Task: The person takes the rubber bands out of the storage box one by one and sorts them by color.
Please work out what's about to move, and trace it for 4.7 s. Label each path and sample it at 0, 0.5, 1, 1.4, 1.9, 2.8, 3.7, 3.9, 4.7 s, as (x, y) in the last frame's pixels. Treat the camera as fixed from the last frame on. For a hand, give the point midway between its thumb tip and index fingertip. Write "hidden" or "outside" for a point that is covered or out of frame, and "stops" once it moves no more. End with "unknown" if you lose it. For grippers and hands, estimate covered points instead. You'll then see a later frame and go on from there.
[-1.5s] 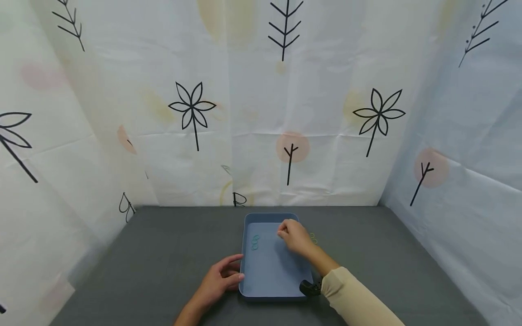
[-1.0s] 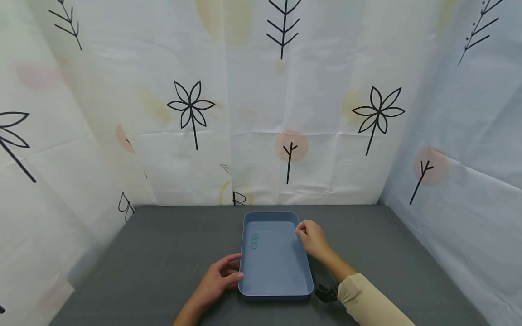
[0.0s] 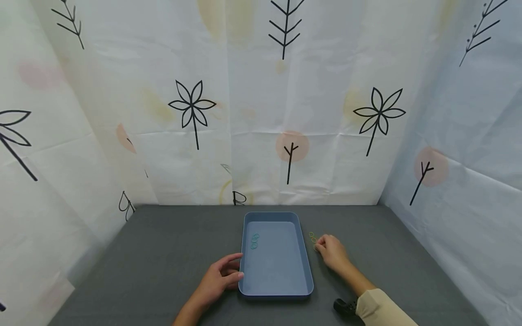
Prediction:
right hand: (317, 248) (320, 252) (320, 252) (321, 243) (314, 231) (288, 218) (260, 233) (257, 237) (256, 245)

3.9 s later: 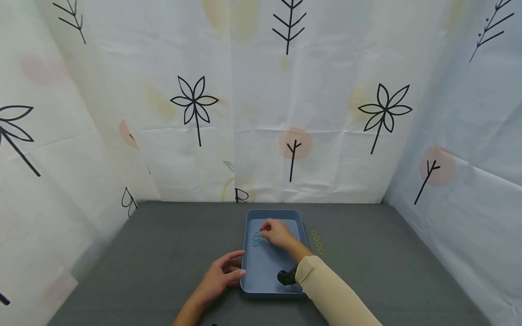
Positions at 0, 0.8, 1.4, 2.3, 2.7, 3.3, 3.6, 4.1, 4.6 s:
green rubber band: (256, 240) (257, 242) (257, 242) (257, 242) (257, 242) (258, 242) (259, 241) (263, 236) (283, 222)
right hand: (259, 234) (258, 243) (260, 245) (257, 246) (256, 245) (257, 243) (258, 242) (262, 235) (282, 221)

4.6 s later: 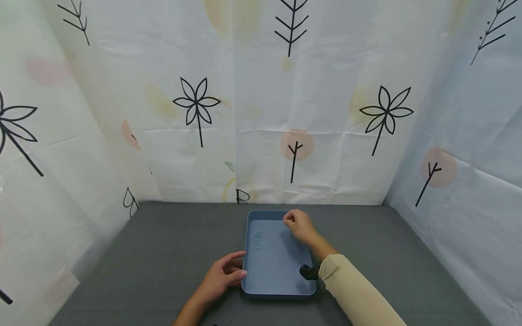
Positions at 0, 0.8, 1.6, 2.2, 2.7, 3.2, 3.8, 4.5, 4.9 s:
green rubber band: (284, 223) (307, 221) (318, 229) (321, 232) stops
right hand: (283, 222) (308, 221) (320, 228) (322, 233) (322, 233) (321, 229) (310, 218) (289, 212) (275, 222)

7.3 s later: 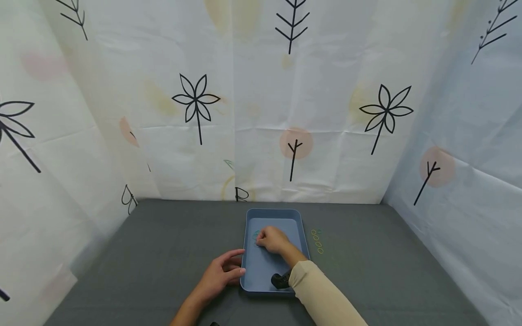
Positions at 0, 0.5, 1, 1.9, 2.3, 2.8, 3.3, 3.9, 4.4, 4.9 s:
green rubber band: (258, 243) (260, 240) (268, 229) (296, 220) (308, 225) (317, 233) (322, 237) stops
right hand: (256, 245) (259, 240) (267, 228) (298, 219) (308, 225) (319, 232) (324, 237) (325, 237) (324, 231) (312, 218)

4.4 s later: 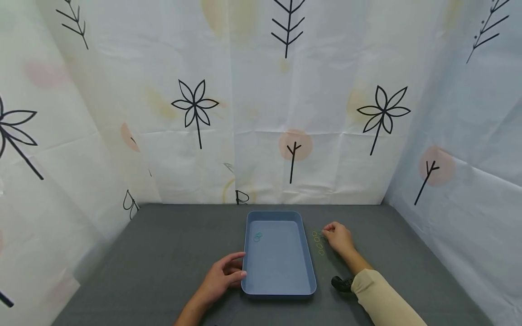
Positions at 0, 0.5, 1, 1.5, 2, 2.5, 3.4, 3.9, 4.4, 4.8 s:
right hand: (324, 233) (312, 220) (294, 216) (274, 221) (263, 228) (258, 231) (256, 237) (257, 239) (258, 238) (261, 234)

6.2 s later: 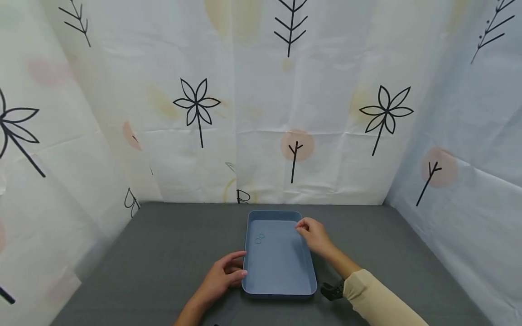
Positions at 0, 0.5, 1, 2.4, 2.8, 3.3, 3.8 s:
green rubber band: (296, 231) (308, 237) (317, 240) (327, 244) stops
right hand: (296, 230) (309, 237) (319, 240) (328, 245) (328, 245) (327, 239) (324, 227)

